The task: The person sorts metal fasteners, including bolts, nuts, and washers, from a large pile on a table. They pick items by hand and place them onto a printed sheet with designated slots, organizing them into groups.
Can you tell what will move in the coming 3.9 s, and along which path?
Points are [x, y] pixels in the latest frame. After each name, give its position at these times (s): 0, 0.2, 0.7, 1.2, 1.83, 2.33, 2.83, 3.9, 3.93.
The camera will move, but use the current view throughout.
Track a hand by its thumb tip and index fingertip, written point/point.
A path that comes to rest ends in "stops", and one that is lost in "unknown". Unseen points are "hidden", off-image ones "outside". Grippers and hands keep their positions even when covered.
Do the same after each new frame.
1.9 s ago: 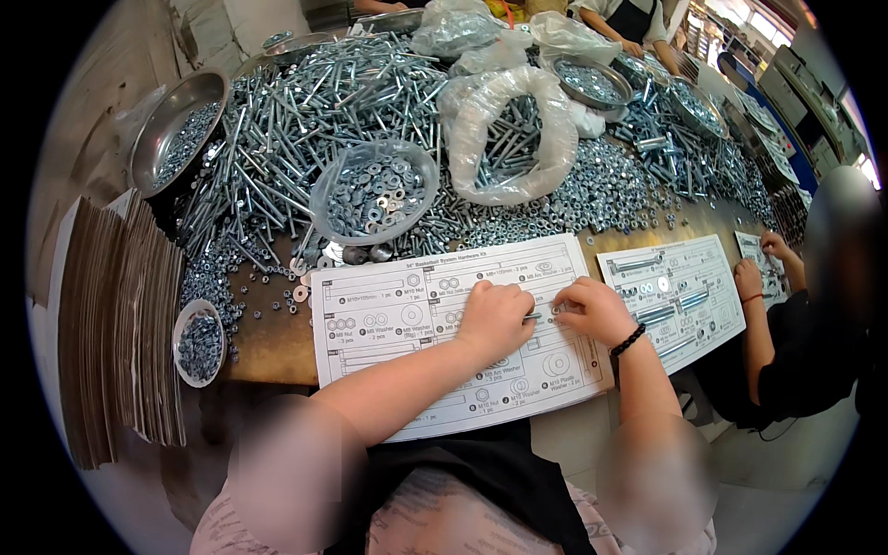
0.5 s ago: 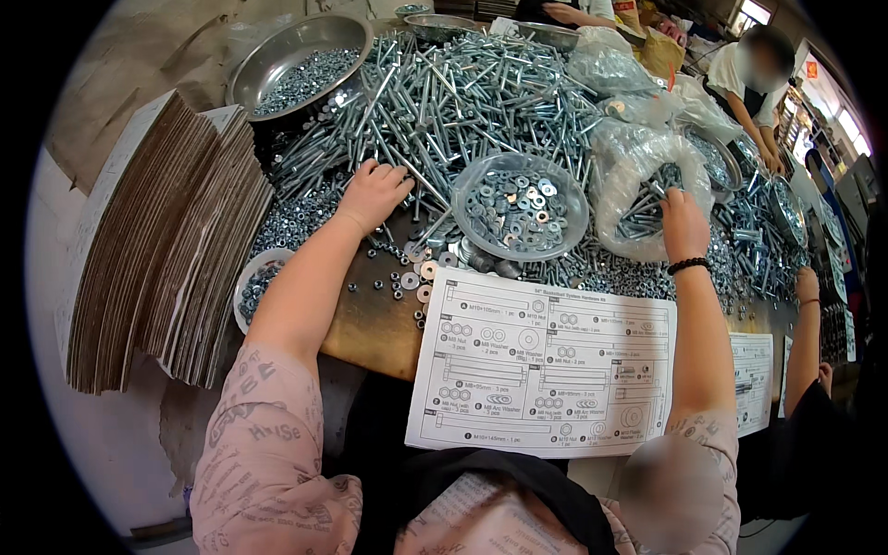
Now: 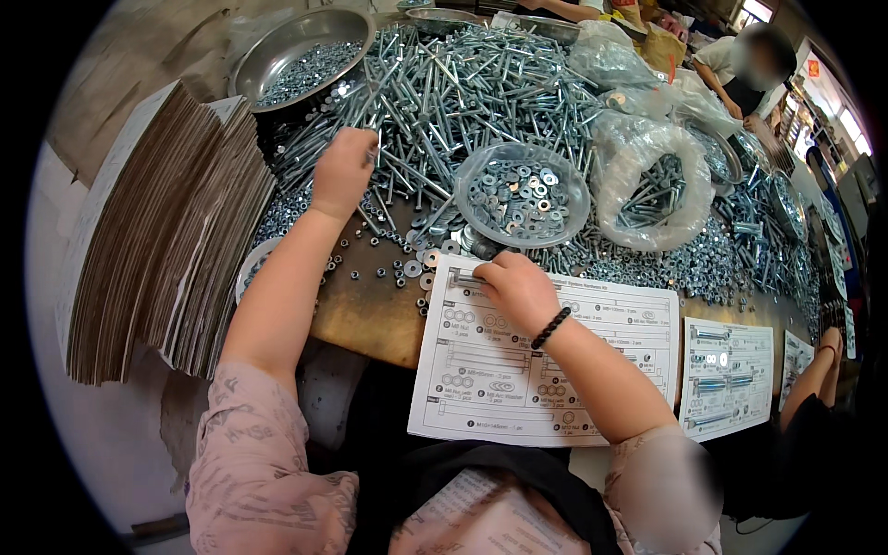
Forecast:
long hex bolt: [375, 150] [333, 163] [462, 362] [494, 411] stops
left hand: [369, 154]/[371, 139] [324, 155]/[311, 144] [435, 366]/[431, 350] [439, 419]/[445, 394] [384, 302]/[359, 268] [349, 179]/[322, 181] [371, 212]/[347, 207] [351, 274]/[358, 255] [359, 285]/[359, 265]
right hand: [489, 287]/[484, 277] [487, 289]/[482, 279] [509, 383]/[508, 363] [549, 423]/[552, 407] [570, 405]/[570, 395] [555, 399]/[555, 391] [539, 365]/[536, 355] [413, 293]/[412, 289] [409, 297]/[410, 292]

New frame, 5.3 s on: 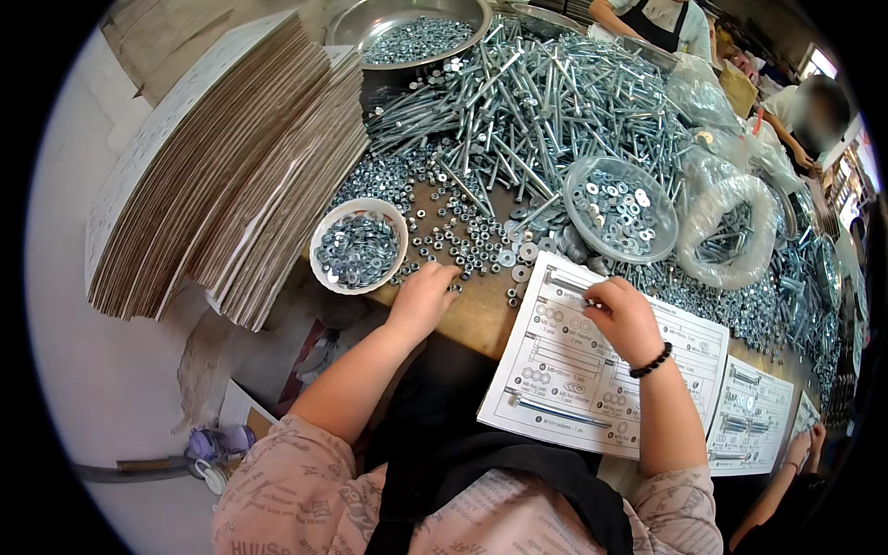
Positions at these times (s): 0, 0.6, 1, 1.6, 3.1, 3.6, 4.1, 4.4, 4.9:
pair of small hex nuts: [591, 302] [637, 353] stops
three small hex nuts: [454, 286] [464, 285] [540, 312] [548, 312] stops
medium flat washer: hidden hidden hidden hidden hidden [628, 208] [648, 299] [647, 411] [643, 431]
left hand: [455, 295]/[454, 277] [459, 291]/[463, 279] [530, 313]/[535, 300] [535, 317]/[541, 303] [517, 299]/[522, 288] [374, 234]/[373, 219] [365, 220]/[366, 215] [363, 212]/[363, 205] [351, 213]/[344, 209]
right hand: [587, 314]/[588, 300] [635, 357]/[634, 348] [636, 358]/[639, 343] [558, 319]/[562, 314] [612, 203]/[623, 205] [630, 205]/[624, 204] [654, 295]/[650, 298] [649, 414]/[649, 412] [660, 430]/[659, 424]

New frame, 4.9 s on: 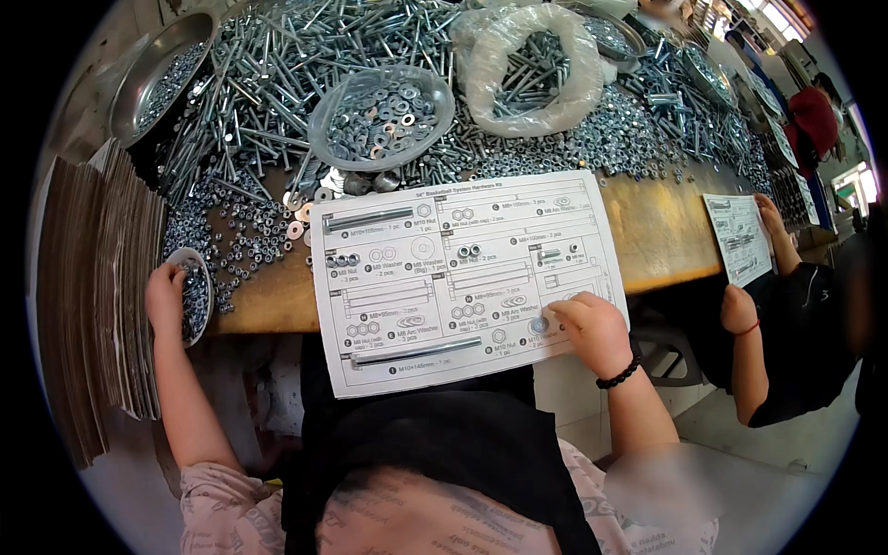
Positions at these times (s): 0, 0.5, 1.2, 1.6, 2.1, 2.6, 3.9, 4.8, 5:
pair of small flat washers: hidden [330, 233] [388, 252] stops
large flat washer: hidden hidden hidden hidden [302, 200] [425, 247] stops
pair of medium hex bolts: hidden hidden hidden hidden hidden hidden hidden [291, 26] [262, 21]
left hand: [179, 273]/[174, 273] [330, 246]/[328, 237] [366, 269]/[380, 260] [349, 256]/[359, 244] [302, 208]/[298, 204] [415, 258]/[424, 250] [322, 67]/[330, 48] [290, 38]/[288, 36] [263, 29]/[260, 25]
right hand: [561, 316]/[556, 310] [520, 278]/[516, 270] [425, 260]/[406, 255] [431, 254]/[410, 246] [505, 222]/[489, 211] [504, 230]/[490, 220] [410, 67]/[409, 62] [398, 63]/[407, 58] [391, 61]/[403, 54]

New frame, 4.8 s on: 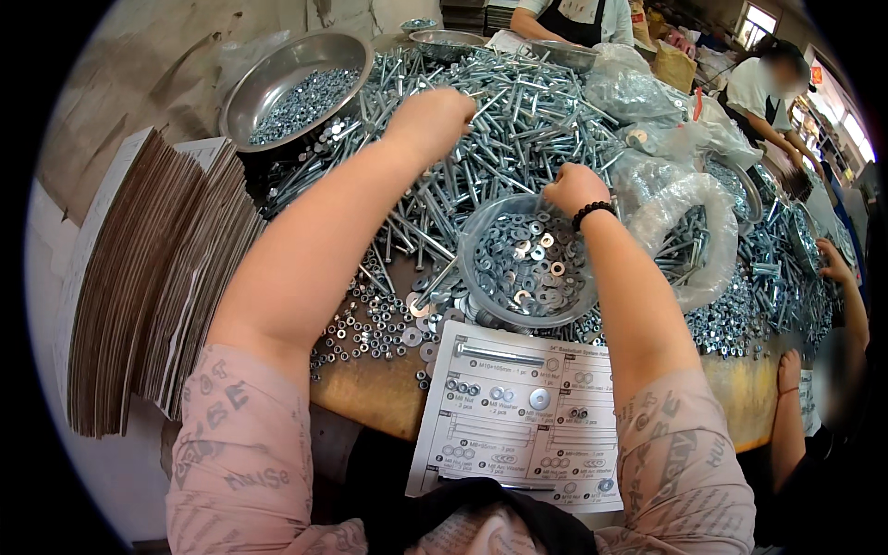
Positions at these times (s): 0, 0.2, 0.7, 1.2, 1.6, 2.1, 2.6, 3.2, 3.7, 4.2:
pair of medium hex bolts: [469, 117] [447, 105] [490, 437] [485, 449] [494, 437] stops
medium hex bolt: [545, 198] [544, 190] [584, 304] [527, 449] [500, 428] stops
pair of medium hex bolts: hidden hidden hidden hidden hidden hidden hidden hidden [467, 144] [445, 122]
medium hex bolt: hidden hidden hidden hidden hidden hidden hidden hidden [602, 170] [651, 274]
left hand: [462, 127]/[458, 123] [443, 112]/[439, 103] [473, 420]/[475, 412] [452, 439]/[456, 425] [468, 431]/[474, 414] [457, 388]/[462, 370] [452, 353]/[453, 334] [472, 157]/[450, 144] [473, 158]/[453, 156] [437, 90]/[438, 83]
right hand: [554, 188]/[561, 183] [549, 185]/[559, 178] [628, 301]/[624, 291] [564, 445]/[563, 435] [527, 441]/[530, 421] [535, 440]/[539, 413] [582, 379]/[583, 361] [595, 193]/[586, 185] [605, 177]/[610, 176] [669, 260]/[677, 251]

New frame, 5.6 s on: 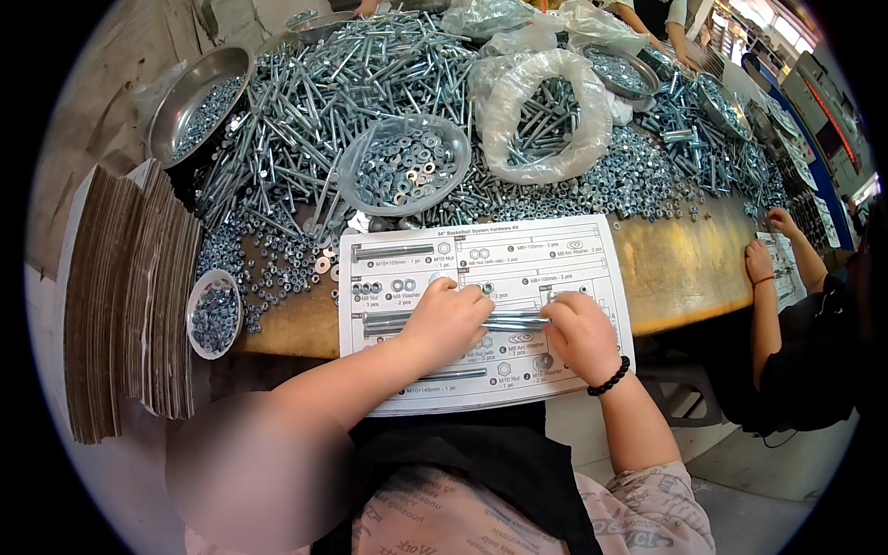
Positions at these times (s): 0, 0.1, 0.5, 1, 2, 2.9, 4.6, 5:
printed hardware layout sheet: [475, 314] [475, 314] [475, 314] [475, 314] [475, 314] [475, 314] [619, 314] [669, 312]
large hex nut: hidden hidden hidden hidden [636, 208] [681, 248] stops
large hex nut: hidden hidden hidden hidden hidden [475, 241] [651, 359] [651, 359]
left hand: [480, 330]/[484, 312] [480, 328]/[485, 309] [485, 330]/[488, 308] [481, 338]/[489, 308] [340, 292]/[338, 276] [353, 256]/[356, 230] [507, 275]/[505, 242] [578, 274]/[571, 238]
right hand: [550, 322]/[549, 308] [558, 321]/[555, 301] [536, 324]/[535, 304] [590, 275]/[590, 263] [628, 208]/[631, 203] [467, 250]/[464, 236] [666, 376]/[658, 357] [686, 368]/[679, 347]

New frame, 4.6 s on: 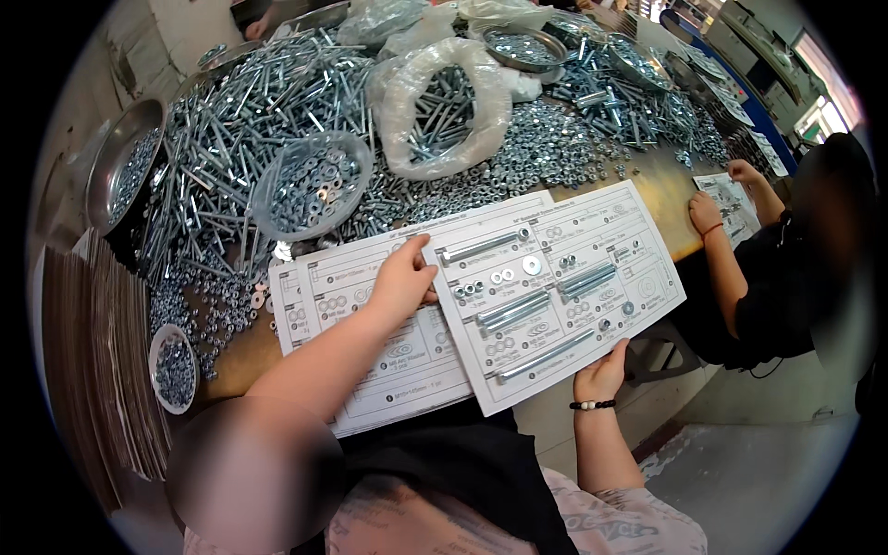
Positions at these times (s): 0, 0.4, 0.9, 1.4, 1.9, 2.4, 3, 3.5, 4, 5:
printed hardware layout sheet: [558, 287] [612, 275] [638, 259] [641, 251] stops
second printed hardware layout sheet: [395, 322] [395, 322] [395, 322] [395, 322] [395, 322] [395, 322] [395, 322] [395, 322] [395, 322] [438, 307]
large flat washer: hidden hidden hidden hidden hidden hidden hidden [282, 255] [321, 254] [407, 281]
left hand: [433, 273]/[427, 241] [506, 257]/[493, 223] [392, 286]/[387, 249] [314, 298]/[310, 270] [298, 304]/[298, 281] [282, 312]/[282, 293] [237, 310]/[221, 289] [285, 270]/[285, 258] [313, 264]/[309, 258] [353, 343]/[336, 290]
right hand: [624, 338]/[612, 321] [645, 326]/[633, 306] [669, 297]/[657, 280] [677, 292]/[667, 279] [656, 249]/[651, 235] [655, 247]/[652, 244] [595, 196]/[584, 183] [335, 283]/[331, 278] [326, 261]/[325, 246] [426, 291]/[415, 282]

